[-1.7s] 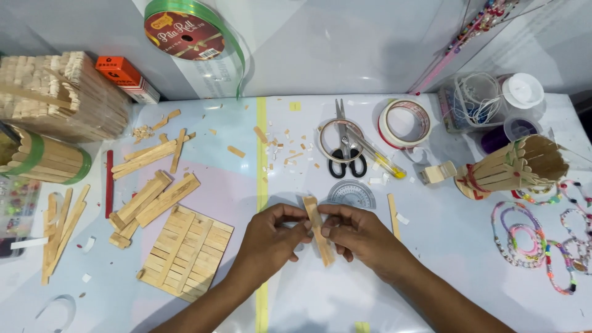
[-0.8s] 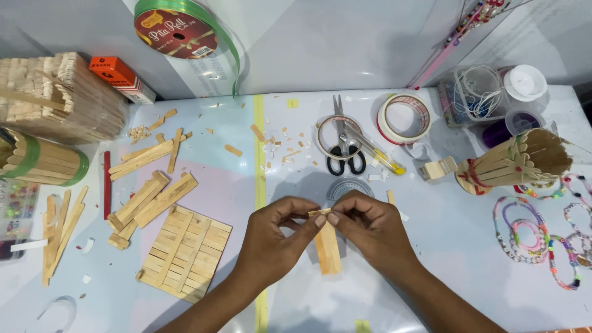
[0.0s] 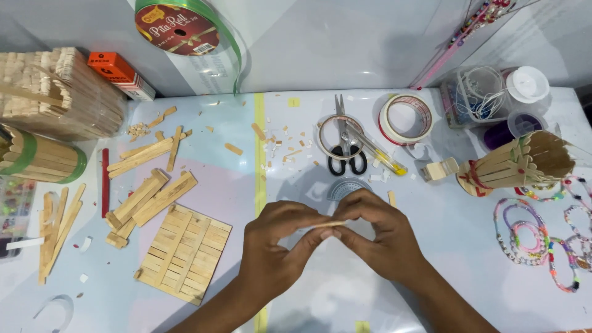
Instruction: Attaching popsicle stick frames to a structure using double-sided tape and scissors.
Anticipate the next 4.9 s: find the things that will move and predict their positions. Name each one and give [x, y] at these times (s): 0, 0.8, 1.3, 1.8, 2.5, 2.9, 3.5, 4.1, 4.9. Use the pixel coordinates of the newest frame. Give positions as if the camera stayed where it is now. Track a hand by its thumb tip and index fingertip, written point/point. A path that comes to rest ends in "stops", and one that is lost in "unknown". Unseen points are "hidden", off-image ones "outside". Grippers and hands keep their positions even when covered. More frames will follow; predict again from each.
narrow popsicle stick frame: [327, 225] [333, 219] [310, 212] [312, 201] [309, 226] stops
thin double-sided tape roll: [340, 136] [340, 136] [340, 136] [340, 136] [340, 136] [340, 136] [340, 136] [339, 137] [327, 149]
yellow utility knife: [378, 153] [378, 153] [378, 153] [378, 153] [378, 153] [374, 151] [393, 144] [390, 156] [390, 156]
left hand: [331, 231]/[334, 218] [335, 240]/[340, 246] [287, 201]/[289, 199] [307, 211]/[303, 213] [265, 192]/[244, 160] [258, 191]/[243, 161] [257, 193]/[244, 162] [224, 138]/[230, 128] [239, 136]/[244, 136]
right hand: [332, 231]/[332, 222] [349, 223]/[333, 222] [329, 224]/[329, 227] [327, 220]/[327, 223] [325, 230]/[330, 229] [373, 162]/[380, 145] [384, 159]/[411, 140] [333, 161]/[335, 149] [333, 174]/[333, 163]

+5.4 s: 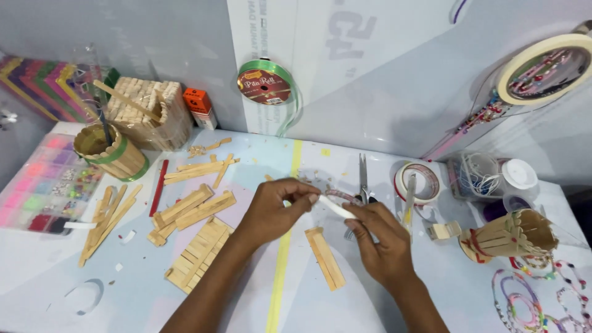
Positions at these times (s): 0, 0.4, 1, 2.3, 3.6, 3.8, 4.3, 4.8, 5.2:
thin double-sided tape roll: [340, 204] [342, 210] [345, 225] [343, 229] stops
left hand: [314, 197]/[322, 194] [319, 210]/[322, 213] [328, 221]/[331, 223] [322, 225]/[332, 203] [324, 224]/[335, 196] [323, 221]/[333, 197] [323, 228]/[332, 200] stops
right hand: [351, 222]/[347, 204] [347, 228]/[339, 210] [337, 230]/[340, 217] [345, 231]/[343, 224] stops

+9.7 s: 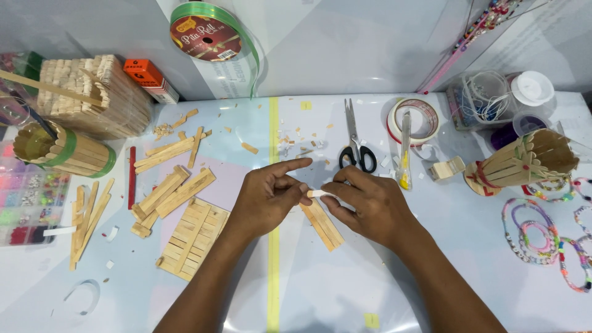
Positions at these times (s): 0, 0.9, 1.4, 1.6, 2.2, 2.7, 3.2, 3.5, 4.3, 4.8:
thin double-sided tape roll: [326, 193] [325, 193] [327, 198] [327, 197] [340, 194] [336, 178] [329, 163] [338, 149] [318, 149] [320, 148]
short popsicle stick piece: [310, 193] hidden hidden hidden [313, 198] [314, 187] [316, 177] stops
left hand: [301, 190]/[310, 166] [305, 195]/[309, 160] [309, 196]/[313, 163] [308, 196]/[315, 164] [315, 203]/[324, 169] [319, 187]/[326, 207] [311, 177]/[321, 190] [320, 183]/[330, 190] [315, 181]/[320, 192] [316, 182]/[321, 189]
right hand: [329, 194]/[325, 190] [329, 194]/[324, 188] [326, 197]/[320, 193] [325, 197]/[320, 192] [330, 201]/[322, 197] [327, 195]/[323, 194] [339, 184]/[333, 150] [337, 180]/[334, 169] [394, 159]/[414, 139] [348, 163]/[358, 146]

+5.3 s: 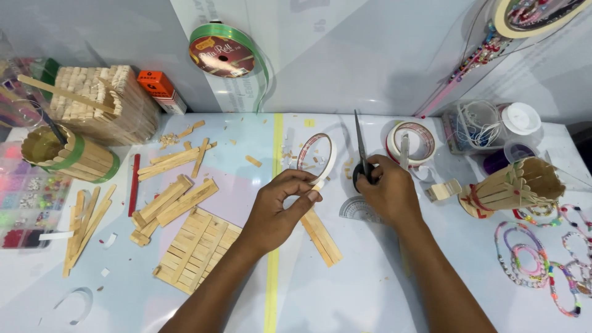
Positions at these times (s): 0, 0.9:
thin double-sided tape roll: [316, 159] [303, 152]
black-handled scissors: [363, 155] [332, 172]
short popsicle stick piece: [317, 187] [306, 181]
left hand: [315, 192]/[317, 199] [304, 184]/[309, 193]
right hand: [363, 181]/[370, 165] [337, 193]/[346, 176]

